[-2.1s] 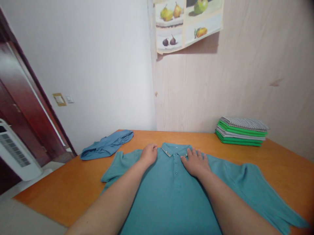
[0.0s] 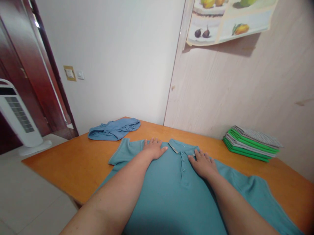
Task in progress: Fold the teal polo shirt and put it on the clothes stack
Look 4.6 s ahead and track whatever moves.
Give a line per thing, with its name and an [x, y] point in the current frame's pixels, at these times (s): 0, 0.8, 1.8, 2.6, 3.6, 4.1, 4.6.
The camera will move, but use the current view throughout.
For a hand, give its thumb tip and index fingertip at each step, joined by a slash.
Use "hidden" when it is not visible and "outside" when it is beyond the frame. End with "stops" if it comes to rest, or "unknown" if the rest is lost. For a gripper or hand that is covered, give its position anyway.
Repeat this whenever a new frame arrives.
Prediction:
left hand: [168, 148]/[163, 142] [184, 165]/[183, 158] [179, 161]/[181, 162] [184, 159]/[182, 161] [180, 158]/[184, 157] [176, 152]/[180, 151] [183, 160]/[183, 161]

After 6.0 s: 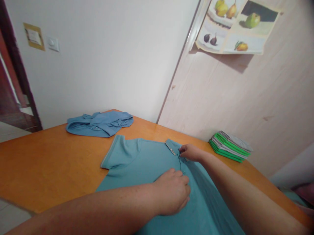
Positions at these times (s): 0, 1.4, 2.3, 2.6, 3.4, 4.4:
left hand: [190, 201]/[185, 194] [190, 201]/[186, 195] [190, 202]/[186, 194] [190, 202]/[186, 194] [189, 201]/[188, 195] [186, 188]/[187, 181]

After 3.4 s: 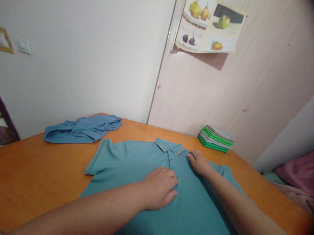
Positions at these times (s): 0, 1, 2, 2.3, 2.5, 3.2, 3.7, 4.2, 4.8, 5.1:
teal polo shirt: [169, 196] [169, 192] [165, 191] stops
left hand: [177, 196]/[176, 190] [174, 184]/[175, 176] [155, 150]/[152, 147] [154, 148]/[149, 145] [158, 145]/[155, 144] [166, 150]/[161, 144] [170, 149]/[167, 144] [170, 147]/[166, 141] [179, 163]/[172, 152] [178, 165]/[168, 152]
right hand: [188, 156]/[190, 152] [175, 156]/[179, 149] unknown

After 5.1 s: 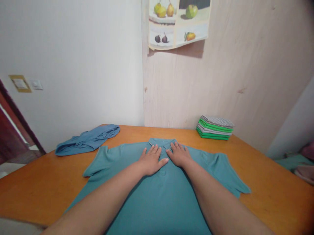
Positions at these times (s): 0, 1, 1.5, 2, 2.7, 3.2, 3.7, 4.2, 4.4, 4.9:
right hand: [167, 150]/[172, 144] [169, 150]/[173, 144] [190, 141]/[189, 141] [189, 141]/[188, 142] [183, 144]/[183, 143] [176, 144]/[175, 142] [169, 150]/[173, 145] unknown

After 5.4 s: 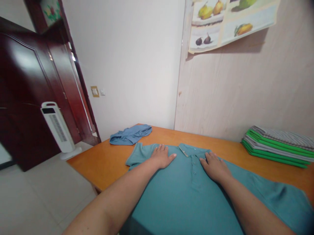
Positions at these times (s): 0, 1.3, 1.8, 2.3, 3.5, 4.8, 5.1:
teal polo shirt: [192, 197] [189, 192] [190, 192] [188, 192] hidden [186, 194] [188, 192]
left hand: [178, 156]/[169, 148] [142, 152]/[136, 149] [140, 152]/[137, 147] [140, 148]/[138, 147] unknown

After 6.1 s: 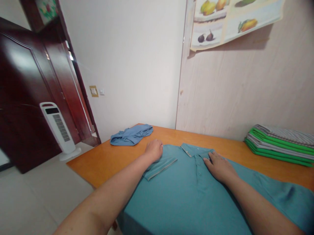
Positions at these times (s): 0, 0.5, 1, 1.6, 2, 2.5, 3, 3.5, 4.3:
teal polo shirt: [195, 193] [196, 197] [197, 198] [196, 197] [197, 196] [197, 197] [196, 198] [195, 197] [207, 195]
left hand: [163, 147]/[163, 148] [171, 156]/[166, 149] [175, 159]/[173, 151] [164, 162]/[166, 162] [152, 151]/[153, 154] [162, 157]/[161, 155] [166, 161]/[166, 159] [153, 148]/[154, 151] [161, 147]/[159, 150]

